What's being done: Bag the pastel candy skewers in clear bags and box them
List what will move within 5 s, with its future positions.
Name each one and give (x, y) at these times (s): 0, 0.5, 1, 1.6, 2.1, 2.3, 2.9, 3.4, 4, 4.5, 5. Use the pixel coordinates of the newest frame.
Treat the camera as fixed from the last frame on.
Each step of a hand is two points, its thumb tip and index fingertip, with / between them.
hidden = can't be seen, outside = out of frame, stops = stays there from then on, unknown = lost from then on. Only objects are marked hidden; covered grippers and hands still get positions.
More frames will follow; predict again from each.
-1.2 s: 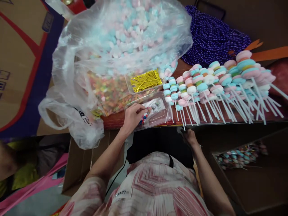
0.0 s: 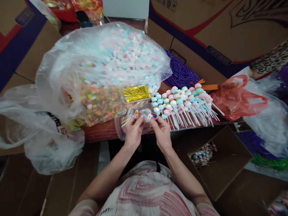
clear printed candy bag: (142, 115) (142, 116) (143, 117) (146, 114) (143, 111) (140, 109) (139, 112) (137, 112) (137, 114) (138, 114) (136, 113)
pastel candy skewer: hidden hidden hidden hidden (181, 98) (169, 108) (154, 118) (156, 118) (150, 122) (153, 112) (146, 111)
left hand: (145, 117)/(140, 118) (142, 114)/(140, 117) (140, 114)/(137, 116) (138, 108)/(136, 112) (133, 102)/(134, 107) (131, 101)/(133, 106) (128, 101)/(130, 108) (127, 101)/(129, 108) (127, 101)/(129, 108) (127, 104)/(130, 108) (130, 108)/(130, 111)
right hand: (150, 119)/(149, 123) (149, 120)/(149, 121) (154, 116)/(156, 126) (170, 110)/(165, 117) (183, 106)/(179, 107) (175, 117)/(172, 116) (165, 126)/(161, 125) (165, 127)/(162, 127) (161, 129)/(157, 130) (156, 122)/(156, 125) (148, 119)/(149, 122)

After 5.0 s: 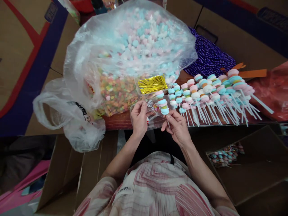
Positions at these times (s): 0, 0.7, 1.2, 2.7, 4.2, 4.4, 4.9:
clear printed candy bag: (151, 107) (153, 108) (150, 107) (148, 96) (146, 101) (145, 99) (145, 98)
pastel candy skewer: (163, 104) (176, 100) (168, 116) (161, 114) (158, 114) (157, 113) (157, 111)
left hand: (146, 101)/(146, 104) (137, 95)/(137, 105) (133, 94)/(135, 103) (147, 100)/(149, 103) (153, 104)/(151, 103) stops
right hand: (165, 114)/(165, 117) (176, 111)/(176, 114) (177, 125)/(173, 126) (171, 123)/(169, 126) (167, 120)/(167, 126) (164, 121)/(165, 126) (161, 117)/(163, 124)

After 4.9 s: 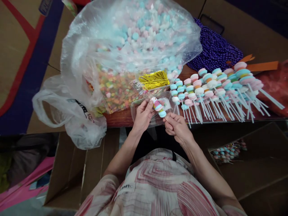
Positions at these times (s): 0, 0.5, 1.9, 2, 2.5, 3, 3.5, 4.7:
clear printed candy bag: (147, 94) (143, 94) (144, 94) (144, 94) (146, 94) (142, 93) (143, 94) (140, 92)
pastel candy skewer: (159, 108) (154, 108) (158, 106) (158, 105) (159, 103) (157, 103) (153, 105) (151, 105)
left hand: (155, 99)/(155, 100) (151, 96)/(151, 99) (152, 98)/(159, 100) (152, 98)/(160, 100) (157, 103)/(159, 103) (150, 94)/(154, 97) (146, 93)/(150, 96) (149, 97)/(148, 96)
right hand: (164, 114)/(165, 121) (162, 117)/(159, 120) (158, 109)/(157, 103) (158, 108)/(157, 103) (160, 107)/(158, 104) (156, 107)/(157, 105) (158, 114)/(159, 106) (160, 112)/(153, 104)

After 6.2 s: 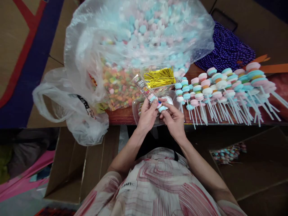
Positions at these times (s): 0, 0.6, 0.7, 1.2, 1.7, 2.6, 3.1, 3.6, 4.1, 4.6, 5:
clear printed candy bag: (146, 91) (148, 92) (150, 90) (143, 93) (146, 94) (142, 95) (141, 92) (142, 94) (143, 92) (145, 94) (143, 97)
pastel candy skewer: (158, 104) (155, 101) (156, 100) (151, 104) (152, 102) (149, 103) (148, 100) (149, 102) (150, 101) (148, 98) (146, 100)
left hand: (159, 97)/(157, 98) (159, 100)/(157, 101) (155, 98)/(155, 100) (148, 92)/(149, 97) (151, 95)/(153, 99) (153, 98)/(150, 101) (148, 94)/(150, 97) (151, 97)/(152, 100) (153, 97)/(155, 100) (146, 92)/(149, 95) (147, 91)/(147, 98)
right hand: (162, 111)/(159, 104) (158, 108)/(162, 103) (157, 107)/(161, 104) (154, 110)/(158, 108) (156, 110)/(159, 109) (158, 113)/(152, 108) (159, 113)/(152, 105) (159, 112)/(152, 106) (159, 112)/(154, 112) (157, 109)/(155, 112) (158, 114)/(150, 109)

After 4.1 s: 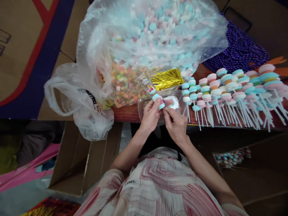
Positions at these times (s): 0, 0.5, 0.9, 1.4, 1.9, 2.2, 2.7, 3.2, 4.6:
clear printed candy bag: (151, 91) (153, 93) (151, 96) (150, 97) (148, 94) (146, 93) (150, 89) (151, 91) (139, 91)
pastel candy skewer: (158, 100) (156, 97) (153, 99) (152, 99) (150, 96) (148, 97) (151, 91) (151, 92) (140, 93)
left hand: (161, 96)/(162, 100) (154, 90)/(157, 94) (155, 90)/(154, 97) (155, 91)/(154, 98) (149, 88)/(154, 95) (154, 92)/(155, 96) (155, 98)/(153, 98) unknown
right hand: (166, 112)/(160, 111) (164, 108)/(162, 112) (164, 113)/(157, 108) (166, 111)/(159, 106) (162, 112)/(160, 110) (159, 115)/(157, 119) (160, 110)/(156, 112) (155, 112)/(154, 114) (152, 107)/(154, 113)

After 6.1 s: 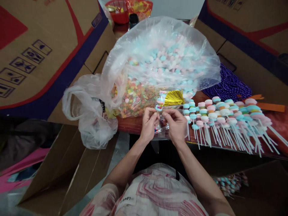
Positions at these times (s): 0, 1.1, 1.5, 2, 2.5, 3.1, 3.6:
clear printed candy bag: (160, 103) (175, 119) (196, 128) (227, 194) (215, 169) hidden hidden
pastel candy skewer: (160, 105) (174, 120) (195, 128) (227, 194) (215, 169) hidden hidden
left hand: (160, 112)/(155, 113) (169, 130)/(166, 127) (193, 143)/(183, 137) (245, 183)/(229, 185) unknown
right hand: (164, 112)/(165, 113) (170, 130)/(171, 132) (188, 143)/(181, 137) (231, 177)/(227, 176) (223, 195)/(215, 189) (208, 175)/(205, 171) (174, 160)/(172, 159)

